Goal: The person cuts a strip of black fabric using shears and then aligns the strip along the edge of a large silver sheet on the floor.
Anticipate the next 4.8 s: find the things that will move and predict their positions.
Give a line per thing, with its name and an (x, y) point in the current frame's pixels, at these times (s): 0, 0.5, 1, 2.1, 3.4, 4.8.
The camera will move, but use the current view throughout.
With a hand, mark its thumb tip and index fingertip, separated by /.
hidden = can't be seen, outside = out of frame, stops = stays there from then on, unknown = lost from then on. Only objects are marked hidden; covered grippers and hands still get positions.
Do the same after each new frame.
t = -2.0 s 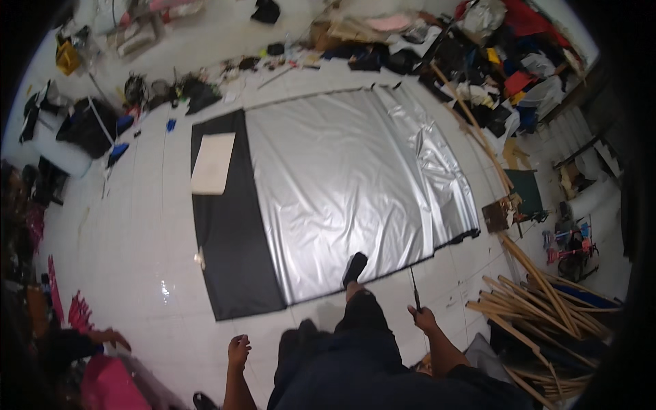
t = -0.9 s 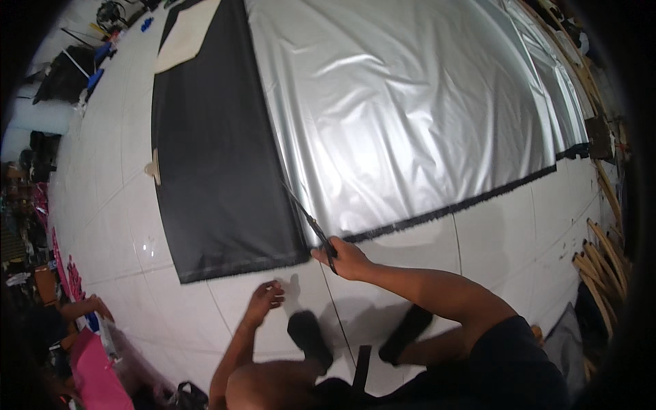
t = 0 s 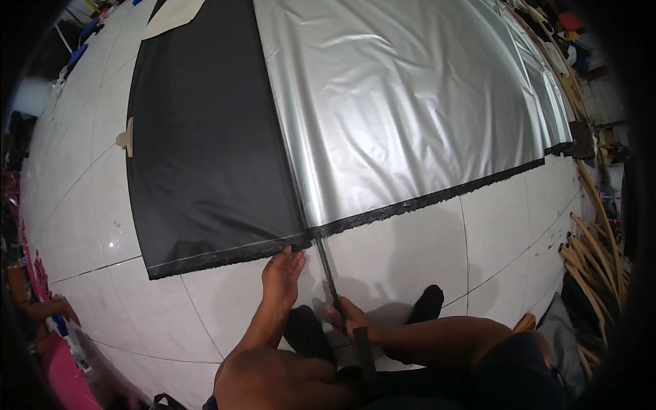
black tailor's shears: (331, 282) (325, 277) (323, 273) (318, 249) (319, 238) (279, 95)
left hand: (285, 249)/(290, 248) (292, 243)/(293, 247) (293, 244)/(293, 250) (309, 263)/(306, 241) (321, 257)/(315, 236) (237, 104)/(220, 95)
right hand: (327, 311)/(329, 310) (317, 297)/(323, 299) (316, 293)/(324, 297) (309, 264)/(319, 277) (309, 248)/(320, 262) (268, 99)/(282, 123)

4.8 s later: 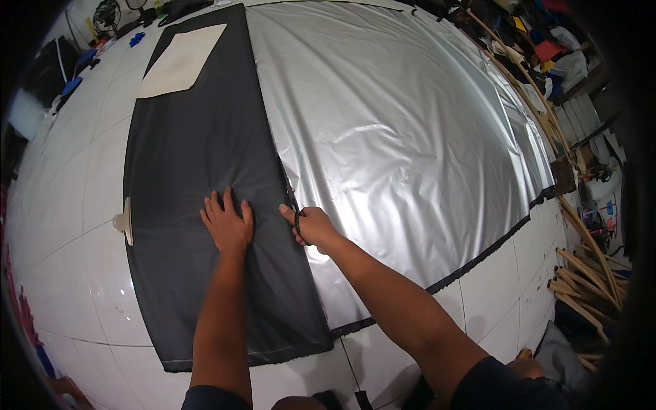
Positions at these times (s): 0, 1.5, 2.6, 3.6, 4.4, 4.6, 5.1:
black tailor's shears: (293, 201) (261, 76) (251, 35) (249, 12) (331, 117) (325, 110) (330, 96)
cream paper pattern sheet: (182, 61) (182, 61) (182, 61) (182, 61) (182, 61) (182, 61) (206, 95)
left hand: (245, 203)/(226, 190) (225, 128)/(211, 123) (239, 85)/(230, 77) (243, 92)/(233, 86) (239, 84)/(230, 75) (213, 80)/(201, 66) (223, 140)/(220, 138)
right hand: (282, 205)/(297, 231) (253, 77)/(260, 94) (243, 35)/(250, 45) (241, 15)/(248, 23) (321, 131)/(339, 118) (317, 123)/(336, 111) (321, 115)/(340, 111)

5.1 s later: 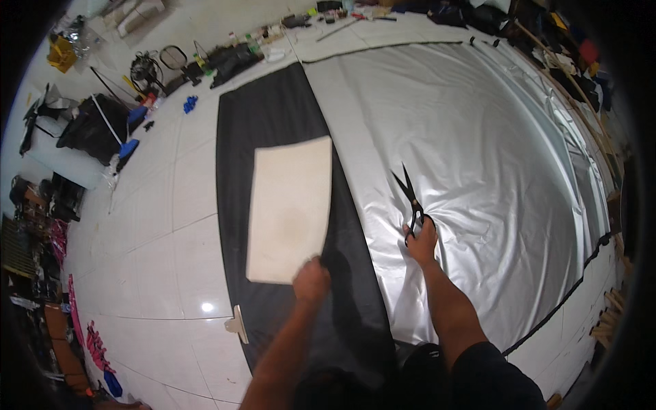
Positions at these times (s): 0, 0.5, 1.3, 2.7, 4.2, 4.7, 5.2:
black tailor's shears: (414, 203) (468, 358) outside hidden hidden hidden hidden
black fabric strip: (333, 246) (333, 246) (333, 246) (296, 282) (319, 316) (292, 278) (288, 285)
cream paper pattern sheet: (290, 210) (449, 356) (492, 406) hidden hidden hidden hidden
large metal bulldog clip: (237, 324) (237, 324) (237, 324) (237, 324) (230, 366) outside outside
left hand: (322, 268)/(317, 262) outside (310, 392)/(305, 387) (279, 404)/(276, 398) (219, 354)/(211, 348) outside outside
right hand: (408, 228)/(424, 218) (439, 385)/(448, 375) outside (433, 403)/(439, 389) outside (417, 372)/(434, 368) (396, 384)/(405, 381)

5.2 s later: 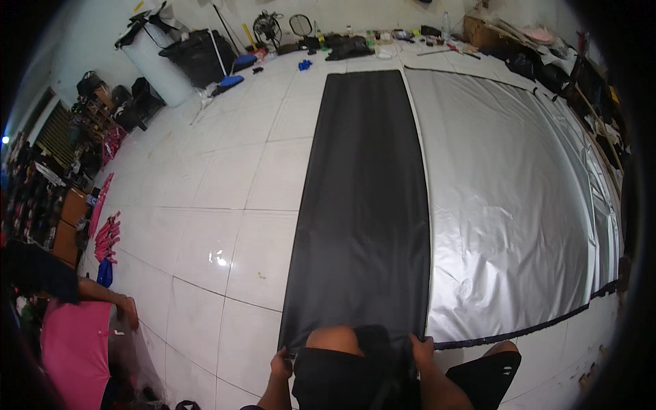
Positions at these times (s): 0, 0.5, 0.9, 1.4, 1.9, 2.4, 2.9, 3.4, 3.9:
black fabric strip: (364, 200) (365, 206) (328, 152) (233, 106) (186, 78) (181, 69) (198, 63) (187, 85) (192, 79)
large metal bulldog clip: (288, 372) (290, 374) (182, 287) (93, 149) (103, 91) (126, 73) (141, 67) (143, 74) (163, 52)
left hand: (284, 349)/(290, 351) (281, 358)/(278, 358) (222, 285)/(219, 289) (136, 165)/(143, 168) (133, 105)/(137, 106) (149, 83)/(152, 83) (159, 80)/(162, 78) (164, 76)/(165, 73) (180, 49)/(181, 50)
right hand: (412, 337)/(418, 341) (398, 342)/(403, 336) (395, 284)/(398, 295) (276, 199)/(284, 216) (178, 135)/(186, 148) (166, 113)/(169, 121) (165, 107)/(167, 116) (151, 125)/(155, 128) (144, 105)/(149, 107)

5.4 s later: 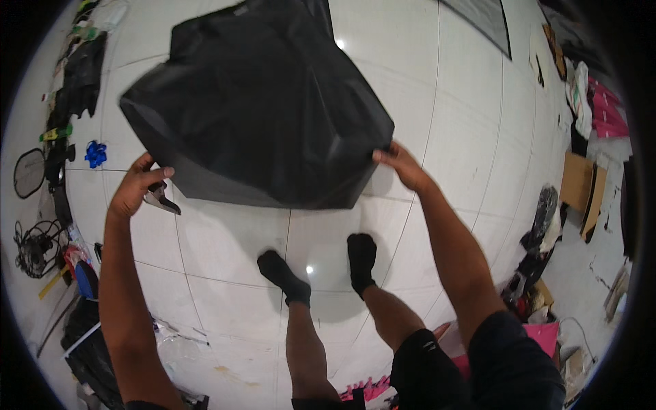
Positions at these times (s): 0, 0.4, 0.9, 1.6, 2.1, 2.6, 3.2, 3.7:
black fabric strip: (261, 108) (253, 135) (260, 142) (278, 123) (418, 137) (518, 143) (554, 136) (545, 114)
large metal bulldog clip: (161, 200) (181, 289) (214, 282) hidden hidden hidden hidden hidden
left hand: (168, 171)/(168, 157) (183, 247)/(188, 258) (202, 250)/(203, 251) (269, 375)/(268, 370) (353, 399)/(342, 393) (456, 384)/(451, 378) (507, 328)/(498, 323) (561, 169)/(547, 165)
right hand: (373, 154)/(371, 140) (345, 190)/(358, 190) (330, 199)/(354, 192) (362, 197)/(370, 184) (515, 167)/(510, 153) (572, 161)/(570, 154) (593, 148)/(592, 141) (564, 178)/(557, 178)

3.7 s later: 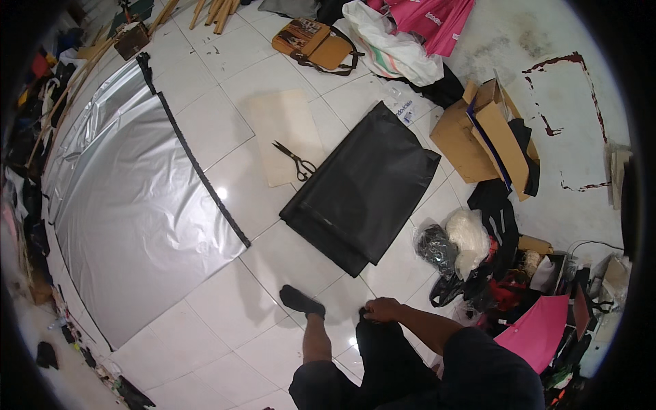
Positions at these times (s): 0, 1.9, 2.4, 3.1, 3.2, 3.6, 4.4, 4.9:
cream paper pattern sheet: (285, 135) (286, 130) (312, 132) (328, 177) stops
large metal bulldog clip: hidden hidden hidden (262, 367) (244, 379) outside (119, 351) (124, 333)
left hand: (269, 409)/(265, 405) (260, 312)/(263, 315) (261, 319)/(265, 321) (239, 360)/(244, 354) (226, 372)/(233, 367) outside/(208, 405) outside outside
right hand: (363, 317)/(366, 307) (282, 174)/(274, 163) (329, 177)/(320, 168) (245, 327)/(241, 308) (230, 371)/(229, 358) outside (117, 354)/(124, 352) (121, 330)/(124, 327)

